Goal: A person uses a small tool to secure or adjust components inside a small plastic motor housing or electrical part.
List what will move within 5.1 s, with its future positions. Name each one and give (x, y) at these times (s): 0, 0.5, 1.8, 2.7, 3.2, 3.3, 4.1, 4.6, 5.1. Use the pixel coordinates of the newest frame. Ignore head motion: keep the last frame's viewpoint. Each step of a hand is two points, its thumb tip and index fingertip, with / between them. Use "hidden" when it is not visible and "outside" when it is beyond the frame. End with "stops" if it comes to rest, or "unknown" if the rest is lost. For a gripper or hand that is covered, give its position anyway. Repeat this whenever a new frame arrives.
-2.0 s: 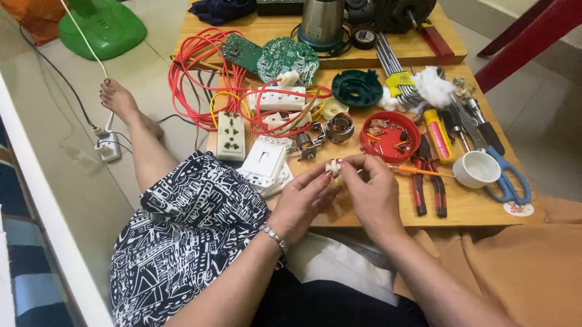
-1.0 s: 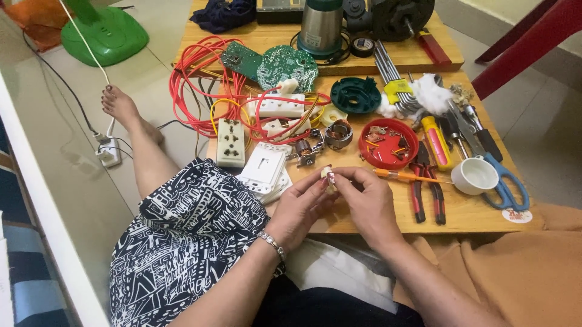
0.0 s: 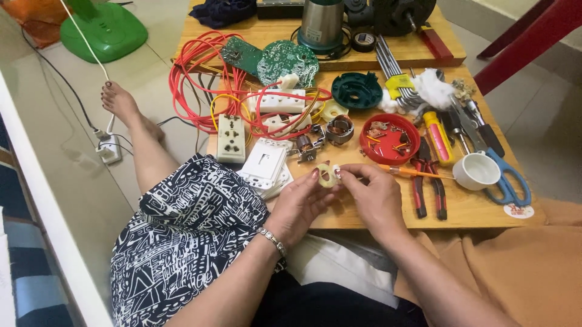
cream plastic disc with holes: (327, 175) (323, 177) (321, 173) (327, 168) (356, 165) (358, 163) (351, 173) stops
small white cotton wad: (337, 173) (336, 175) hidden (373, 179) (364, 168) (364, 172) (365, 168) stops
left hand: (317, 173)/(326, 170) (312, 170)/(326, 171) (309, 170)/(325, 171) (320, 173)/(320, 166) (357, 183)/(357, 170) (359, 185)/(359, 170) (360, 186)/(343, 160) (357, 188)/(342, 162) (355, 189)/(342, 164)
right hand: (341, 176)/(341, 172) (340, 180)/(338, 175) (317, 190)/(318, 184) (381, 184)/(380, 169) (365, 170)/(363, 164) (364, 169)/(362, 160) (368, 171)/(369, 164) (374, 169)/(367, 168) (371, 170)/(366, 169)

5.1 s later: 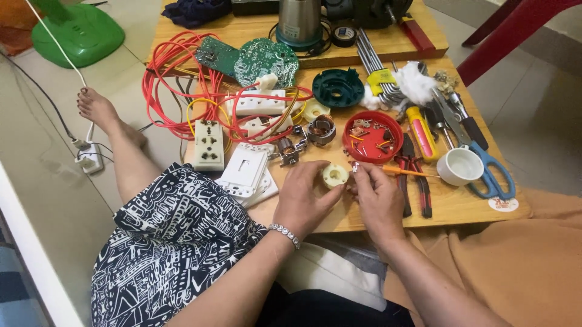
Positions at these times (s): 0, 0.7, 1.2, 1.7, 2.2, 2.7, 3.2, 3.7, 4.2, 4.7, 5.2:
small white cotton wad: (356, 168) (355, 168) (358, 167) (359, 169) (354, 171) (348, 172) (347, 172) (347, 174) (346, 174) stops
left hand: (341, 190)/(327, 164) (340, 189)/(327, 162) (341, 190)/(329, 161) (340, 186)/(325, 161) (337, 197)/(325, 165) (334, 193)/(324, 159) (336, 197)/(324, 160) (334, 191)/(323, 162) (332, 190)/(324, 160) (334, 192)/(324, 156) (330, 194)/(322, 154)
right hand: (357, 169)/(352, 169) (361, 166)/(352, 172) (360, 167)/(351, 171) (362, 168)/(353, 167) (357, 172)/(352, 166) (351, 173)/(349, 167) (348, 175)/(348, 169) (348, 178)/(348, 171) (350, 178)/(347, 171) (347, 181)/(341, 171) (343, 181)/(341, 172)

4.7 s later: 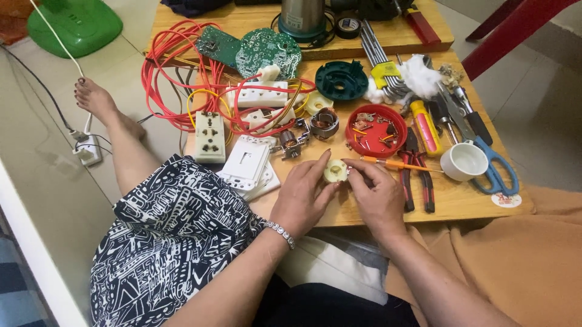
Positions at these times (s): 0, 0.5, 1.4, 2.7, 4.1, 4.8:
small white cotton wad: (348, 170) (347, 171) (346, 170) (355, 168) (355, 166) (362, 164)
left hand: (337, 186)/(328, 149) (333, 187)/(325, 147) (337, 186)/(326, 155) (344, 189)/(326, 156) (341, 187)/(328, 160) (347, 193)/(330, 150)
right hand: (350, 174)/(345, 164) (346, 175)/(344, 166) (346, 175)/(345, 161) (358, 169)/(350, 159) (356, 167)/(347, 173) (365, 166)/(359, 158)

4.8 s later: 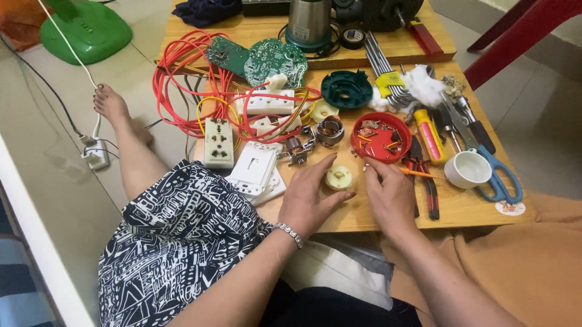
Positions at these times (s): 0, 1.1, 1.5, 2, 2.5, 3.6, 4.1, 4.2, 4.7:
small white cotton wad: (366, 167) (365, 172) (364, 173) (353, 170) (355, 170) hidden (355, 167) (354, 168) (352, 173)
right hand: (369, 170)/(362, 162) (367, 173)/(351, 157) (369, 176)/(357, 166) (355, 172)/(354, 166) (357, 172)/(358, 169) (351, 177)/(354, 177) (358, 170)/(361, 172) (357, 172)/(359, 173) (353, 176)/(352, 180)

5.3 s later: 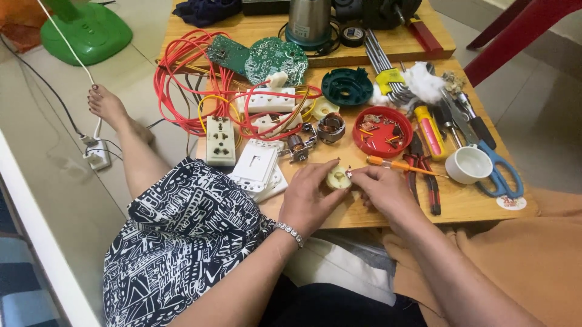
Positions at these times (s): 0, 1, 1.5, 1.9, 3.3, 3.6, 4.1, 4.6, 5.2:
small white cotton wad: (349, 174) (352, 171) (351, 173) (353, 171) (351, 171) (356, 169) (361, 168) (354, 170) (364, 164)
right hand: (348, 177)/(349, 179) (352, 175)/(352, 183) (351, 177)/(352, 186) (353, 176)/(353, 185) (353, 173)/(353, 170) (357, 174)/(358, 171) (366, 170)/(367, 163) (356, 173)/(355, 166) (365, 169)/(366, 163)

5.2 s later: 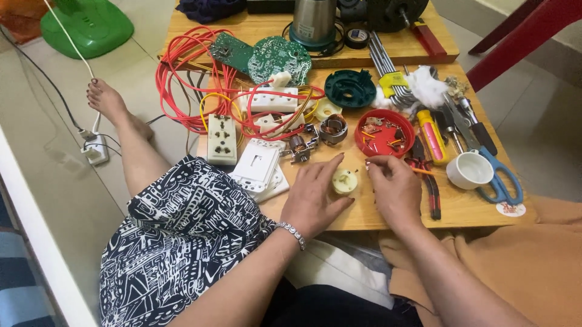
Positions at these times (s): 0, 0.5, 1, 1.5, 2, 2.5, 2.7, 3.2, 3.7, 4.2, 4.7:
cream plastic disc with holes: (344, 180) (349, 185) (346, 184) (340, 180) (339, 180) (340, 179) (340, 179) (336, 177) (328, 171) (338, 177) (341, 180)
cream plastic gear assembly: (344, 183) (348, 188) (346, 187) (340, 182) (339, 183) (340, 182) (340, 182) (336, 180) (328, 174) (337, 180) (340, 182)
small white cotton wad: (367, 165) (360, 174) (361, 173) (359, 174) (353, 179) (354, 178) (357, 176) (358, 181) (347, 186) (355, 177) (351, 178)
left hand: (349, 202)/(342, 153) (347, 204)/(349, 169) (356, 205)/(338, 176) (355, 198)/(332, 171) (357, 199)/(331, 172) (357, 198)/(332, 173) (356, 199)/(332, 173) (348, 191)/(328, 170) (333, 187)/(322, 160) (343, 192)/(330, 168) (352, 197)/(333, 172)
right hand: (369, 170)/(369, 164) (361, 176)/(359, 170) (363, 176)/(361, 169) (363, 178)/(363, 171) (357, 183)/(354, 174) (359, 181)/(353, 173) (361, 179)/(357, 171) (360, 184)/(359, 177) (352, 189)/(353, 181) (359, 181)/(357, 175) (353, 182)/(354, 177)

